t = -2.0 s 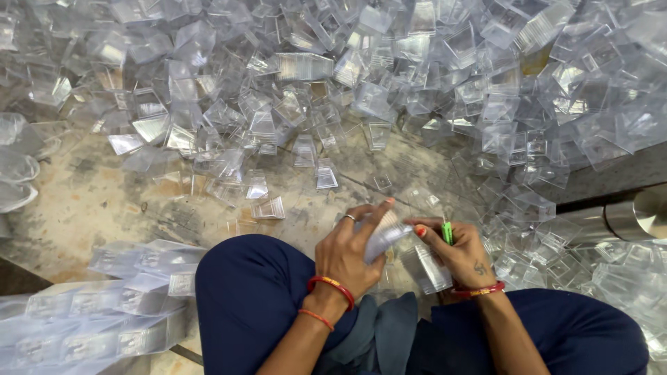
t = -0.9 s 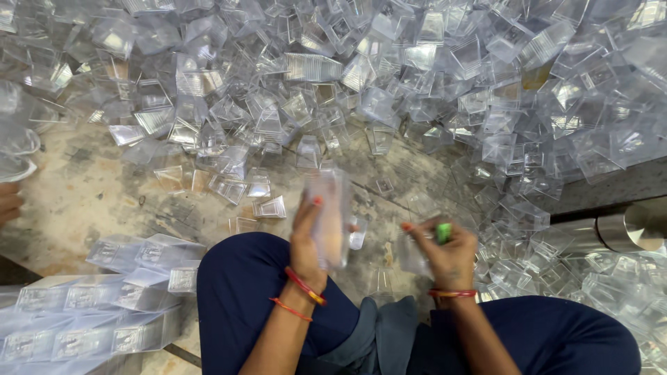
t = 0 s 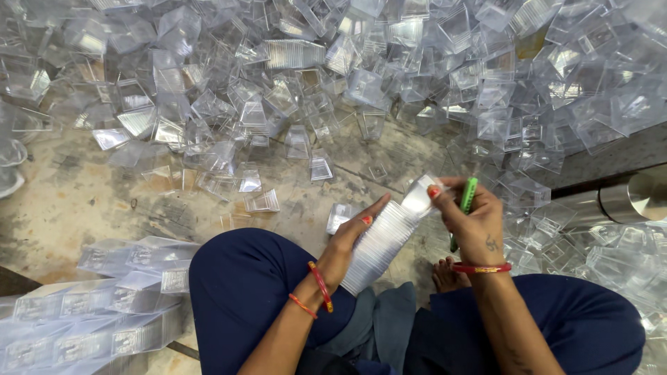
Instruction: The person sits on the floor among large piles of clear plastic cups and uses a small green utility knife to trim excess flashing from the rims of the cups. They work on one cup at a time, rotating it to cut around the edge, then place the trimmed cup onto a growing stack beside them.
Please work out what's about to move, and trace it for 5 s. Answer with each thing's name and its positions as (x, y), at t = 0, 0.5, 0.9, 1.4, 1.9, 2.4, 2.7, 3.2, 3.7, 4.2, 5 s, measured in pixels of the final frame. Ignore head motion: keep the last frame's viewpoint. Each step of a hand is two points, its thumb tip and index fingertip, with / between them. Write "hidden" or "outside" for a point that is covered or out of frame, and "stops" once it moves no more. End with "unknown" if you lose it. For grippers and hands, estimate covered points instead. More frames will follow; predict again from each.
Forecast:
green utility knife: (465, 206) (438, 214) (432, 213) (420, 226) (415, 245) (433, 243) (440, 239) (446, 242) (451, 243) (456, 243) (465, 221)
tall stack of clear plastic cups: (379, 246) (379, 247) (377, 243) (379, 236) (379, 240) (406, 219) (412, 217) (426, 210) (440, 202) (444, 202) (420, 199)
left hand: (368, 218)/(388, 195) (368, 220)/(392, 204) (364, 215)/(392, 213) (366, 204)/(378, 193) (364, 216)/(368, 197) (376, 246)/(373, 214) (374, 242)/(374, 214) (372, 233)/(381, 218) (347, 223)/(342, 207) (353, 244)/(366, 196) (407, 232)/(390, 187)
right hand: (435, 191)/(436, 184) (416, 210)/(403, 201) (414, 208)/(400, 198) (386, 233)/(405, 190) (379, 253)/(403, 202) (402, 234)/(424, 201) (411, 226)/(433, 201) (426, 219)/(444, 203) (447, 210)/(450, 210) (449, 211)/(456, 209) (443, 209)/(464, 179)

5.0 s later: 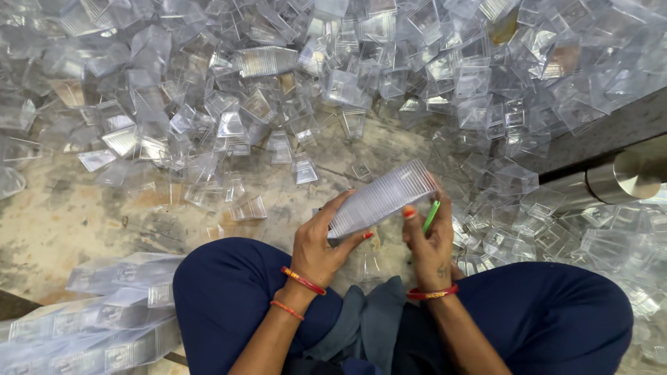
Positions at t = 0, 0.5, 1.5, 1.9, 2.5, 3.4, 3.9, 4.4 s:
green utility knife: (430, 218) (432, 222) (439, 224) (435, 218) (406, 229) (410, 228) (406, 227) (422, 230)
tall stack of clear plastic cups: (382, 199) (382, 208) (385, 214) (376, 224) (369, 227) (374, 222) (369, 224) (405, 195)
left hand: (370, 233)/(350, 190) (365, 232)/(353, 207) (349, 217)/(370, 228) (374, 237)/(370, 229) (358, 219)/(366, 224) (358, 224)/(356, 209) (357, 222)/(357, 220) (344, 222)/(349, 203)
right hand: (406, 207)/(428, 175) (424, 204)/(424, 185) (432, 202)/(425, 194) (412, 206)/(414, 197) (380, 224)/(393, 192) (387, 218)/(401, 195) (380, 224)/(397, 192) (405, 210)/(430, 186)

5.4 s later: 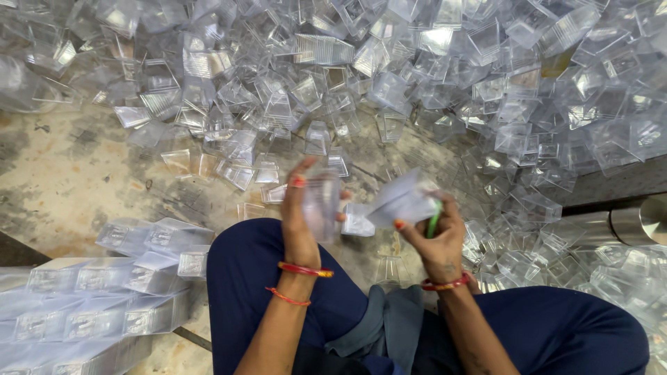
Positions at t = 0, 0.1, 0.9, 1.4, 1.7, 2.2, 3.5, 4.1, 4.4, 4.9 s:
green utility knife: (432, 223) (452, 228) (455, 238) (457, 242) (458, 240) (464, 233) (463, 229) (461, 227) stops
tall stack of clear plastic cups: (402, 200) (430, 193) (420, 226) (432, 227) (432, 227) (432, 229) (428, 230) (425, 230) stops
left hand: (301, 180)/(317, 159) (348, 190)/(363, 173) (400, 206)/(413, 202) (401, 233)/(419, 196) (406, 235)/(420, 194) (405, 235)/(423, 199) (410, 228)/(420, 200) (410, 223)/(419, 200) (410, 223)/(417, 201) (407, 220)/(414, 203)
right hand: (400, 222)/(424, 189) (432, 214)/(460, 181) (443, 228)/(447, 202) (457, 228)/(454, 190) (454, 230)/(455, 188) (450, 225)/(458, 186) (445, 227)/(456, 186) (440, 227)/(453, 187) stops

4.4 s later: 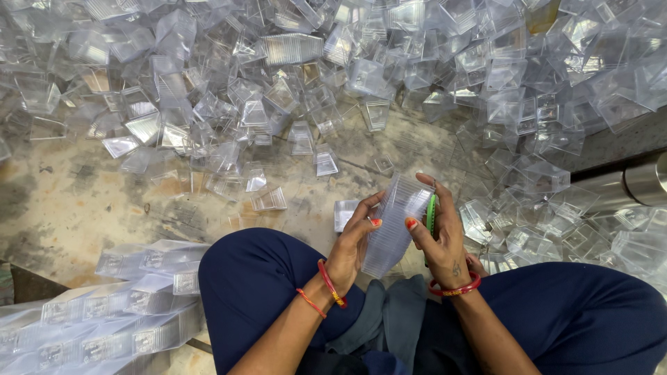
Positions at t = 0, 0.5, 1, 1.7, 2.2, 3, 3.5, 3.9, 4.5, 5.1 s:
green utility knife: (430, 219) (428, 219) (426, 220) (422, 221) (418, 223) (413, 224) (412, 224) (410, 225) stops
tall stack of clear plastic cups: (394, 226) (391, 228) (389, 229) (385, 230) (382, 232) (378, 233) (376, 235) (374, 236) stops
left hand: (376, 222)/(387, 195) (374, 218)/(386, 197) (374, 216)/(383, 199) (371, 213)/(382, 202) (369, 212)/(382, 204) (364, 208)/(380, 208) (362, 207)/(378, 211) (361, 207)/(375, 213) (359, 204)/(374, 212) (356, 203)/(381, 210)
right hand: (408, 222)/(421, 177) (404, 223)/(417, 178) (403, 225)/(416, 181) (398, 228)/(410, 182) (394, 231)/(406, 182) (388, 233)/(402, 183) (387, 236)/(399, 184) (385, 237)/(398, 185) (382, 240)/(394, 186) (381, 239)/(392, 187)

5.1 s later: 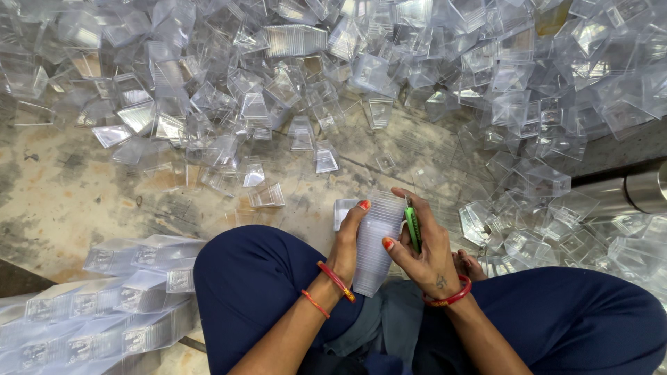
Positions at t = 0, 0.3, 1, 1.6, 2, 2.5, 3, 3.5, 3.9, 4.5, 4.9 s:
green utility knife: (413, 228) (412, 228) (418, 224) (434, 228) (454, 239) (447, 250) (432, 286) (438, 268) (445, 261) (443, 257) (442, 251)
tall stack of clear plastic cups: (377, 242) (376, 243) (379, 243) (393, 250) (373, 255) outside outside outside outside outside outside
few nested clear plastic cups: hidden hidden hidden hidden (455, 197) (442, 210) (426, 242) (431, 226) (438, 222) (436, 218) (434, 212)
left hand: (362, 204)/(386, 211) (361, 203)/(388, 213) (366, 204)/(389, 210) (390, 215)/(392, 230) (361, 203)/(383, 206) outside outside outside outside outside outside
right hand: (387, 242)/(399, 189) (386, 241)/(399, 188) (397, 225)/(401, 195) (422, 216)/(410, 204) (487, 202)/(469, 198) (465, 218)/(453, 227) (449, 238)/(446, 253) (450, 229)/(446, 243) (462, 226)/(450, 236) (458, 226)/(450, 228) (457, 221)/(444, 219)

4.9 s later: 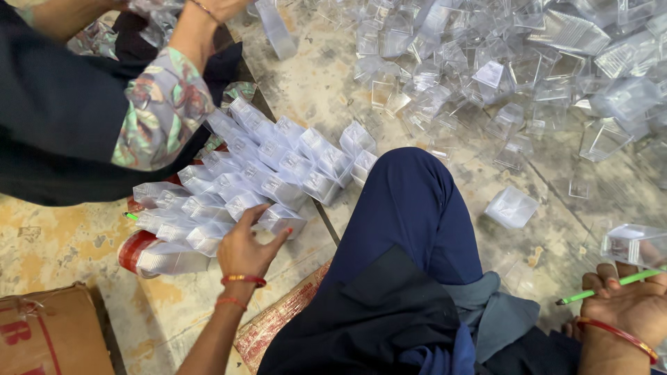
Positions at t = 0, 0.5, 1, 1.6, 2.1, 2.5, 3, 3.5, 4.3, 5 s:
green utility knife: (612, 285) (620, 288) (618, 288) (628, 281) outside (648, 240) (607, 268) (628, 179) (593, 256) (664, 230)
few nested clear plastic cups: (634, 246) (647, 248) (646, 245) (622, 231) outside (592, 213) (512, 145) (523, 158) (583, 195) (575, 175)
single clear plastic cup: (578, 189) (578, 189) (578, 189) (578, 189) (578, 189) (578, 189) (579, 189) (580, 190) (561, 236) hidden
left hand: (286, 228)/(266, 207) (288, 235)/(272, 203) (285, 233)/(276, 205) (353, 228)/(338, 177) (605, 240)/(627, 196) (611, 227)/(619, 177) (501, 117)/(525, 122) (518, 129)/(533, 138) (622, 225)/(622, 175) (599, 181)/(595, 150)
right hand: (659, 269)/(642, 258) outside/(648, 266) outside/(649, 259) (645, 246)/(653, 238) outside (632, 241)/(641, 200) (624, 242)/(621, 228) (599, 174)/(633, 163) (650, 241)/(606, 211) (631, 211)/(625, 206)

